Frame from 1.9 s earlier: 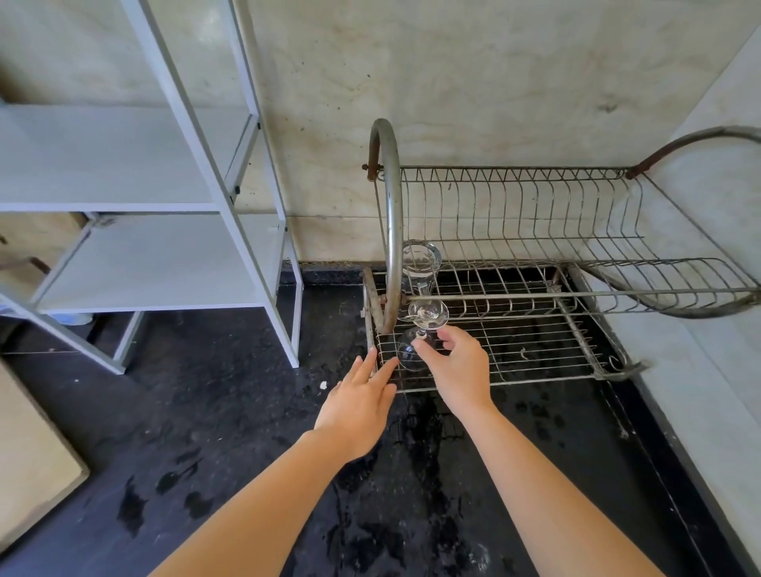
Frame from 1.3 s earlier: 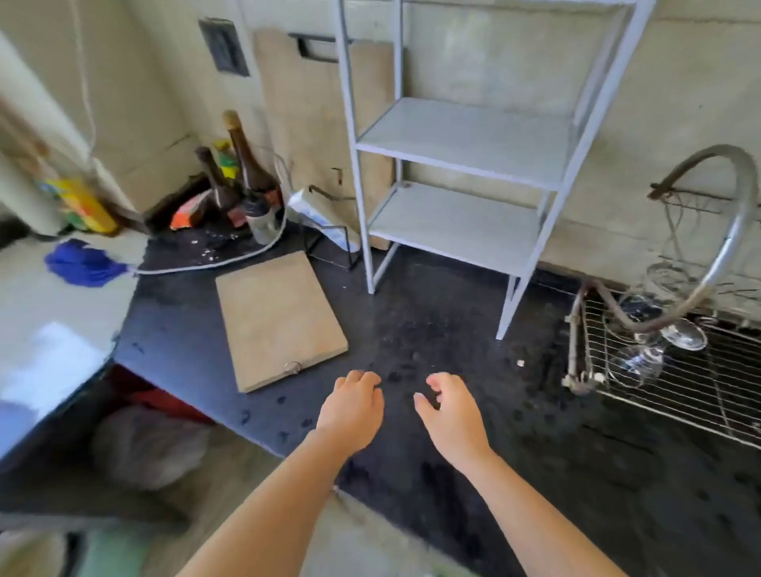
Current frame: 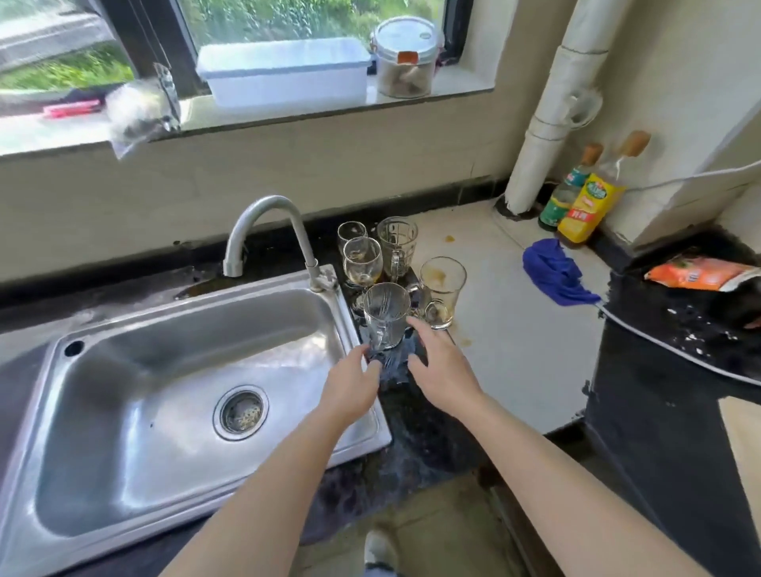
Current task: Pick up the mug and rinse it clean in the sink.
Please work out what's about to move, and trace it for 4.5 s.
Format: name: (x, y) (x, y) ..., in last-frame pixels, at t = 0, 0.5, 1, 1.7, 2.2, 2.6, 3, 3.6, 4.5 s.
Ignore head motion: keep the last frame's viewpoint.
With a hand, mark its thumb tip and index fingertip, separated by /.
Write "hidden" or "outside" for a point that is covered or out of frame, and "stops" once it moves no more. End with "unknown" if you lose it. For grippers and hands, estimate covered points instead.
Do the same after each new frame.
ribbed glass mug: (385, 315) (369, 317) (260, 334) (261, 329) (257, 333) (255, 336) (256, 337) (256, 337) (262, 335)
metal faucet handle: (327, 276) (327, 276) (324, 288) (327, 279) (324, 279) (321, 276) (313, 279) (306, 270) (306, 270)
left hand: (375, 358)/(369, 342) (365, 328)/(363, 348) (248, 336)/(255, 345) (245, 330)/(240, 344) (238, 332)/(234, 348) (236, 336)/(235, 351) (237, 339)/(230, 354) (228, 361)/(239, 361) (230, 322)/(221, 342)
right hand: (412, 350)/(408, 313) (377, 318)/(383, 323) (303, 294)/(315, 290) (320, 260)/(319, 278) (321, 277)/(323, 283) (320, 277)/(323, 283) (310, 288)/(324, 286) (246, 361)/(250, 317) (235, 326)/(245, 311)

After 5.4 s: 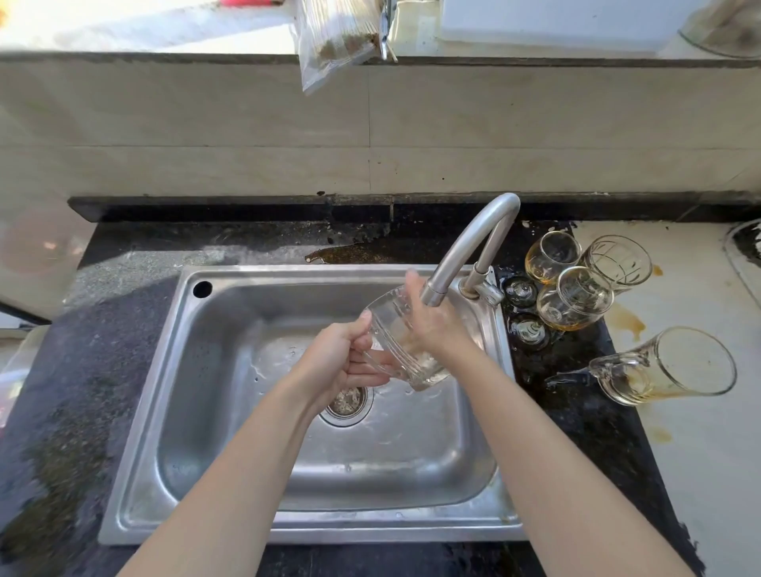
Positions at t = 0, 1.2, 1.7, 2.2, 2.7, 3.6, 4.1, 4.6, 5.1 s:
ribbed glass mug: (407, 338) (393, 335) (405, 326) (406, 321) (408, 322) (433, 342) (417, 324) (419, 327) (426, 346)
left hand: (370, 311)/(361, 345) (375, 308)/(373, 321) (397, 340)/(396, 331) (409, 315)/(406, 324) (400, 306)/(407, 316) (415, 306)/(421, 307) (392, 281)/(390, 307) (399, 283)/(417, 307) (425, 328)/(416, 319)
right hand: (406, 277)/(393, 293) (405, 280)/(392, 304) (425, 276)/(397, 294) (403, 265)/(402, 294) (441, 277)/(417, 292) (424, 332)/(443, 310) (437, 292)/(439, 306) (412, 346)/(447, 300) (434, 365)/(435, 341)

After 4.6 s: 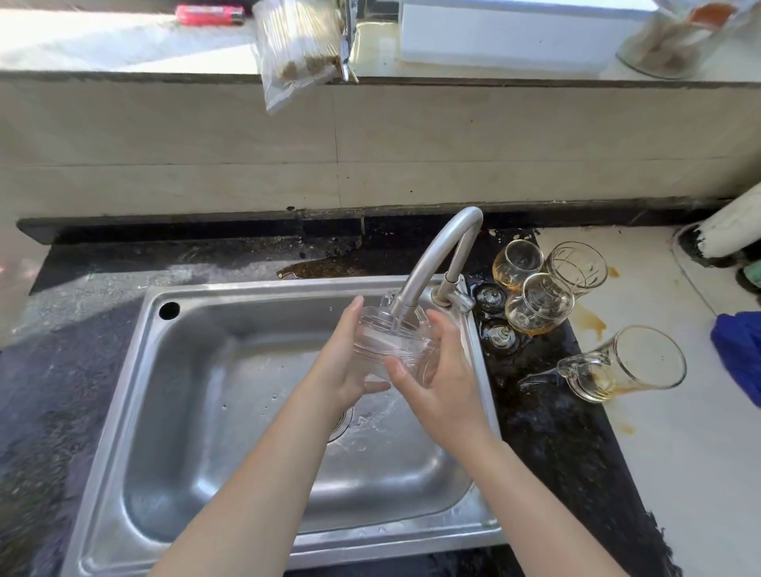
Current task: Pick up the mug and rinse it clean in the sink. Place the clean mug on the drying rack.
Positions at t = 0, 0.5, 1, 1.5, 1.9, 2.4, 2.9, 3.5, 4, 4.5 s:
ribbed glass mug: (394, 339) (402, 358) (391, 367) (388, 369) (381, 367) (384, 399) (386, 453) outside hidden hidden
left hand: (372, 296)/(391, 319) (399, 340)/(390, 331) (414, 398)/(385, 342) (405, 368)/(375, 336) (365, 336)/(376, 357) (369, 354)/(393, 388) (359, 398)/(365, 438) (477, 567)/(468, 523) outside unknown
right hand: (386, 359)/(418, 311) (409, 376)/(410, 351) (463, 323)/(465, 298) (471, 302)/(458, 290) (433, 317)/(438, 340) (431, 364)/(400, 362) (410, 428)/(423, 447) outside unknown

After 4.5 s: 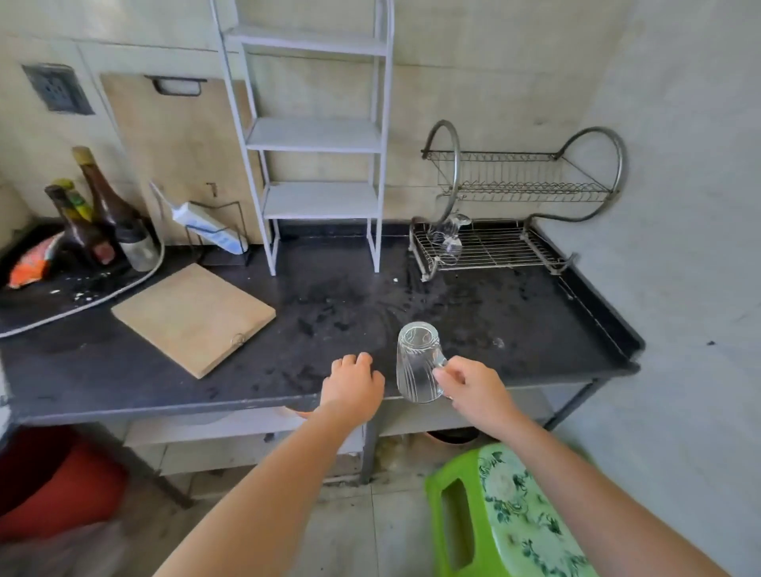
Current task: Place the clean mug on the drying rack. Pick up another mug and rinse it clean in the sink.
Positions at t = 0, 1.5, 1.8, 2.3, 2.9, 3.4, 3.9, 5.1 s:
ribbed glass mug: (420, 362) (483, 207) (480, 206) (476, 210) (475, 205) hidden hidden hidden
left hand: (373, 368)/(368, 358) (447, 264)/(433, 248) (446, 263)/(433, 249) (445, 265)/(432, 250) (397, 280)/(389, 260) (199, 407)/(179, 393) outside outside
right hand: (437, 370)/(453, 389) (483, 229)/(479, 233) (476, 232)/(477, 233) (473, 228)/(474, 239) (435, 267)/(431, 269) (244, 373)/(251, 374) outside outside

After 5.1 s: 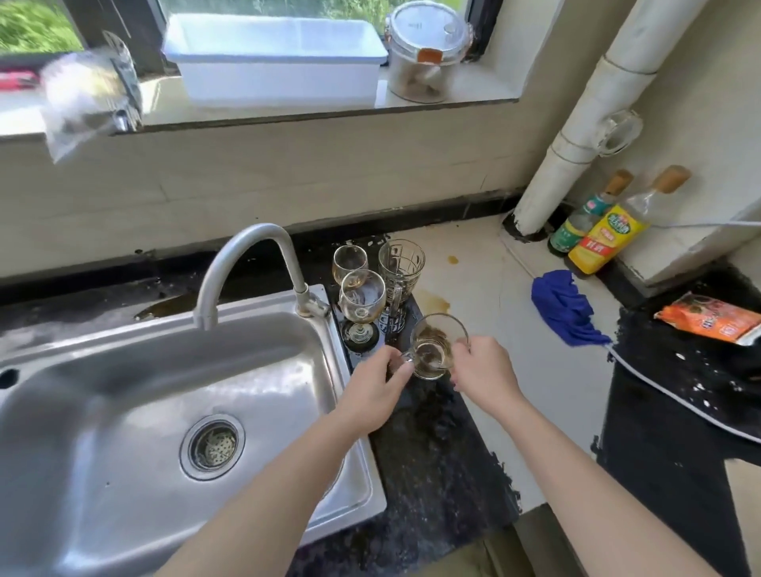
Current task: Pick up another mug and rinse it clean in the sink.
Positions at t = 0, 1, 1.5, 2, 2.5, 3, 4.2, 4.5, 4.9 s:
tall flared glass mug: (435, 346) (233, 375) (229, 379) (217, 393) (222, 388) (215, 412) (208, 361) (211, 366) (217, 364)
metal faucet handle: (319, 306) (310, 301) (308, 300) (298, 302) (306, 307) stops
left hand: (412, 361)/(407, 362) (216, 377)/(205, 400) (207, 380)/(205, 401) (197, 399)/(188, 421) (201, 408)/(190, 426) (187, 405)/(184, 421) (174, 366)/(198, 378) (195, 384)/(211, 372) (182, 367)/(201, 379)
right hand: (459, 344)/(452, 366) (321, 315)/(316, 304) (316, 311)/(303, 304) (275, 323)/(284, 325) (245, 369)/(253, 386) (248, 384)/(243, 386) (205, 341)/(220, 349) (218, 315)/(210, 346) (218, 325)/(223, 350)

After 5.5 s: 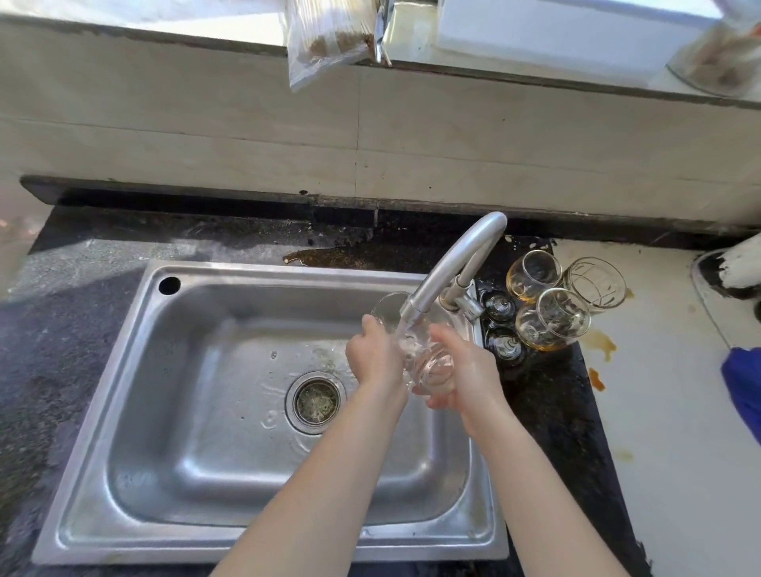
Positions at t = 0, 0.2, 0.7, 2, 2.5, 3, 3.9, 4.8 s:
tall flared glass mug: (413, 345) (405, 336) (355, 342) (373, 349) (387, 369) (360, 372) (379, 393) (366, 360)
left hand: (373, 323)/(391, 338) (358, 319)/(381, 338) (354, 383)/(348, 372) (338, 334)/(342, 341) (357, 341)/(359, 364) (335, 343)/(334, 360) (356, 381)/(338, 391) (343, 381)/(329, 395)
right hand: (427, 330)/(423, 342) (410, 324)/(424, 320) (374, 308)/(370, 325) (363, 344)/(387, 353) (419, 317)/(376, 342) (393, 334)/(360, 347) (389, 354)/(380, 368) (478, 305)/(473, 294)

